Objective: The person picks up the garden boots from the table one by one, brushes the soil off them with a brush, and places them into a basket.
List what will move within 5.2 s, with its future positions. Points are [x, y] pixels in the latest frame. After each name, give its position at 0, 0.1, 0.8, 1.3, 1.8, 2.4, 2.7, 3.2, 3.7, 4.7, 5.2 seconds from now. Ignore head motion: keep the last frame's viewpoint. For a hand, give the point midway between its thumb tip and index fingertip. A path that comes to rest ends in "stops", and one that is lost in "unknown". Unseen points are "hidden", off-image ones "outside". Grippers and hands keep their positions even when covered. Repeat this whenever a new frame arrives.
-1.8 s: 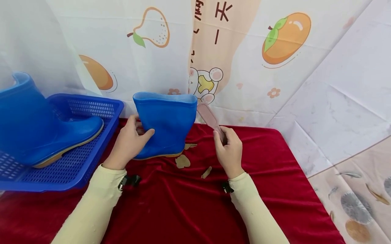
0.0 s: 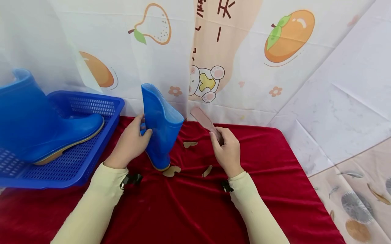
blue rubber boot: [160, 130] [160, 130] [158, 124] [159, 122] [171, 128] [167, 130] [168, 129] [167, 127] [167, 127] stops
pink brush: [207, 123] [207, 123] [206, 125] [206, 123] [207, 122] [203, 125] [204, 125] [205, 124] [206, 123] [186, 125] [183, 131]
brown clump of soil: hidden hidden hidden [172, 111] [182, 121] [171, 126] [171, 125] [170, 120] [171, 121] [167, 126] [163, 123]
left hand: [144, 121] [144, 125] [160, 132] [146, 116] [149, 118] [148, 119] [151, 127] [150, 128] [150, 129] [153, 127] [149, 122]
right hand: [211, 131] [211, 132] [210, 132] [210, 132] [211, 131] [207, 133] [208, 133] [209, 132] [210, 131] [193, 133] [189, 136]

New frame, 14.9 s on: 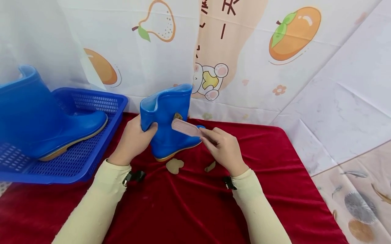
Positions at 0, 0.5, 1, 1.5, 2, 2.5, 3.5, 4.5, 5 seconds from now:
brown clump of soil: [178, 117] [184, 122] [181, 116] [182, 114] [183, 116] [180, 120] [202, 181] stops
left hand: [152, 120] [160, 124] [154, 118] [147, 115] [154, 119] [140, 113] [151, 117] [153, 121] [157, 124]

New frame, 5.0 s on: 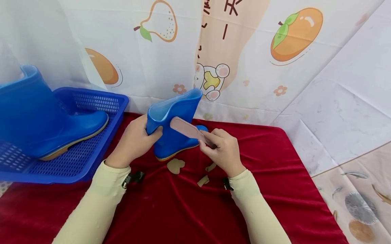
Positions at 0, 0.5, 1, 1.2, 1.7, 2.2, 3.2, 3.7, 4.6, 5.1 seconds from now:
pink brush: [191, 131] [197, 131] [196, 130] [200, 130] [221, 135] [234, 143] [236, 158] hidden hidden hidden
right hand: [199, 137] [202, 138] [202, 139] [206, 139] [227, 145] [239, 159] [228, 141] [210, 135] [214, 136] [215, 136]

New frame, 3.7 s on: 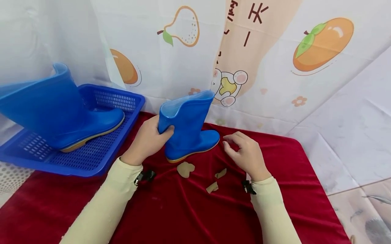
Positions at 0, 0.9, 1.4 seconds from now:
left hand: [171, 125] [174, 129] [177, 132]

